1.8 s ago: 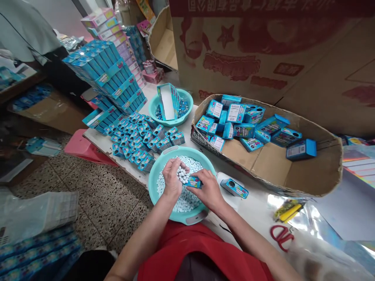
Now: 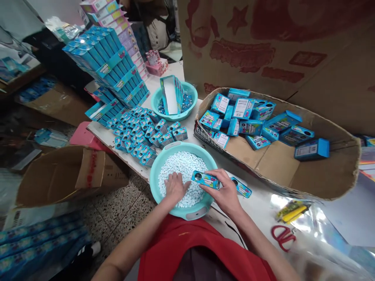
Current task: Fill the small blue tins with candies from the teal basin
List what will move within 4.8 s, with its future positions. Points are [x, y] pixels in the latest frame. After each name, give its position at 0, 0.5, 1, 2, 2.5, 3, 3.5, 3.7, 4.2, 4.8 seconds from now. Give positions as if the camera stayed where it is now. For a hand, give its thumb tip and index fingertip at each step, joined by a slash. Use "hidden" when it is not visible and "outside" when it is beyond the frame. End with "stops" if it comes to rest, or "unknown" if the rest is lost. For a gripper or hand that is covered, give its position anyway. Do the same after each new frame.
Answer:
small blue candy tin: [205, 180] [196, 178] [193, 179] [196, 182] [216, 195] [274, 215] [268, 211] stops
left hand: [188, 181]/[182, 177] [180, 163]/[181, 169] [179, 155]/[180, 164] [175, 153]/[175, 160] [196, 157]/[196, 168] [242, 155]/[240, 168] [238, 151]/[235, 164] [226, 151]/[222, 160] [203, 172]/[199, 173] [219, 171]/[214, 173]
right hand: [201, 182]/[204, 173] [195, 182]/[196, 174] [191, 184]/[191, 175] [195, 186]/[196, 178] [215, 199]/[220, 189] [277, 215]/[282, 210] [272, 210]/[277, 207] [272, 209]/[277, 206] [277, 210]/[278, 202] [275, 209]/[271, 205]

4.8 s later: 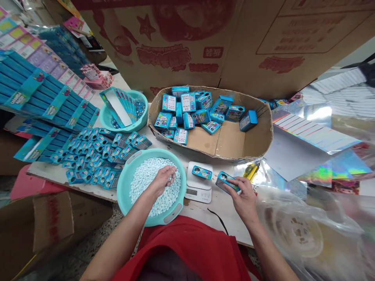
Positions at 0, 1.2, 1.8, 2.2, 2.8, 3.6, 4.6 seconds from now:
small blue candy tin: [229, 183] [201, 173] stops
small blue candy tin: [202, 173] [178, 170] [175, 189] [178, 189] [236, 181] [235, 184] [233, 183]
left hand: [178, 168]/[177, 171] [173, 180]/[171, 175] [147, 171]/[162, 179] [150, 176]/[155, 181] [166, 183]/[165, 181] [192, 169]/[199, 167] [174, 175]/[171, 178]
right hand: [227, 183]/[226, 180] [195, 177]/[202, 165] [166, 194]/[168, 186] [169, 198]/[174, 188] [228, 184]/[235, 178] stops

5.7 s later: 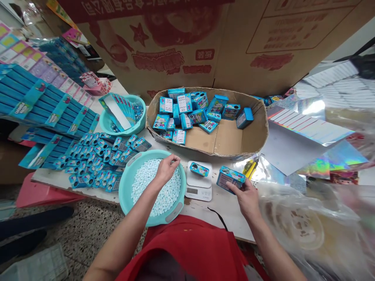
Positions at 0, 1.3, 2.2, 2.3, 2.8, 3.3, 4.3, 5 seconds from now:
small blue candy tin: [199, 169] [199, 169] [199, 169] [199, 169] [199, 169] [199, 169] [190, 167] [93, 213]
small blue candy tin: [231, 180] [230, 180] [231, 180] [230, 180] [230, 179] [229, 178] [224, 177] [203, 172]
left hand: [179, 161]/[180, 162] [174, 175]/[171, 178] [193, 167]/[199, 168] [193, 168]/[198, 170] [186, 161]/[186, 159] [171, 175]/[173, 173] [184, 171]/[183, 171] [87, 215]/[89, 216]
right hand: [227, 181]/[233, 177] [227, 181]/[232, 178] [228, 181]/[233, 177] [227, 181]/[232, 177] [228, 181]/[232, 177] [226, 180]/[230, 175] [216, 179]/[223, 174] [207, 182]/[221, 171]

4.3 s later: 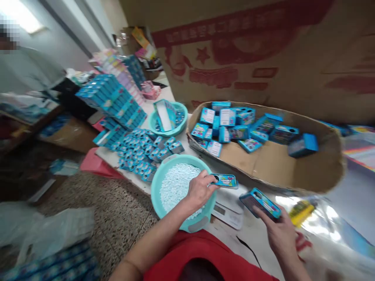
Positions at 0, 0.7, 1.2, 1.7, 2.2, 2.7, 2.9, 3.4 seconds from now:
small blue candy tin: [224, 181] [129, 192] [119, 171] hidden hidden hidden hidden hidden
small blue candy tin: [260, 205] [232, 191] [232, 191] [232, 191] [232, 191] [232, 191] [232, 191] [217, 185]
left hand: [217, 184]/[216, 183] [125, 193]/[126, 194] [127, 173]/[127, 174] [133, 179]/[134, 178] [197, 200]/[199, 200] [188, 188]/[188, 190] [192, 190]/[193, 192] [191, 168]/[202, 172]
right hand: [253, 204]/[261, 201] [239, 204]/[257, 197] unknown

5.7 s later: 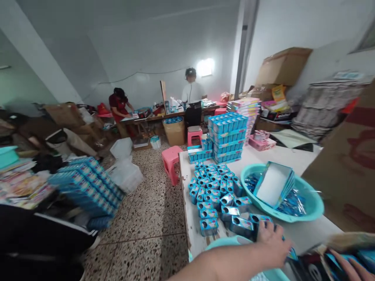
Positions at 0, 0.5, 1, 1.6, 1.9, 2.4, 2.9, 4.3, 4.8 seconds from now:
small blue candy tin: [263, 226] [280, 240] stops

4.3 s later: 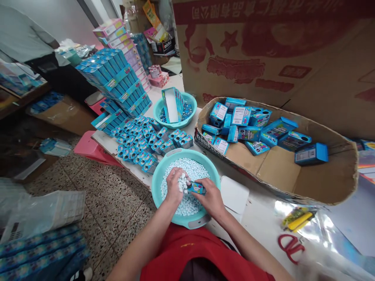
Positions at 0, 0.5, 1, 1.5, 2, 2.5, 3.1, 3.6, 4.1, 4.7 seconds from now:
small blue candy tin: [196, 188] [195, 188] [196, 188] [197, 185] [236, 196] [239, 194] stops
small blue candy tin: hidden hidden hidden hidden hidden hidden [263, 126] [237, 178] [198, 190] [195, 190]
left hand: [181, 169]/[180, 174] [181, 162]/[179, 168] [183, 161]/[183, 168] [184, 160]/[185, 169] [190, 175]/[188, 171] [204, 195]/[205, 192] [191, 180]/[190, 184] [187, 170]/[187, 174] [186, 167]/[187, 171] [184, 166]/[185, 175]
right hand: [194, 191]/[194, 183] [192, 190]/[193, 181] [193, 190]/[193, 181] [193, 189]/[194, 180] [236, 198]/[241, 190] [249, 155]/[256, 148] [259, 123]/[265, 119] [236, 175]/[240, 167] [192, 194]/[193, 184] [188, 191]/[193, 183]

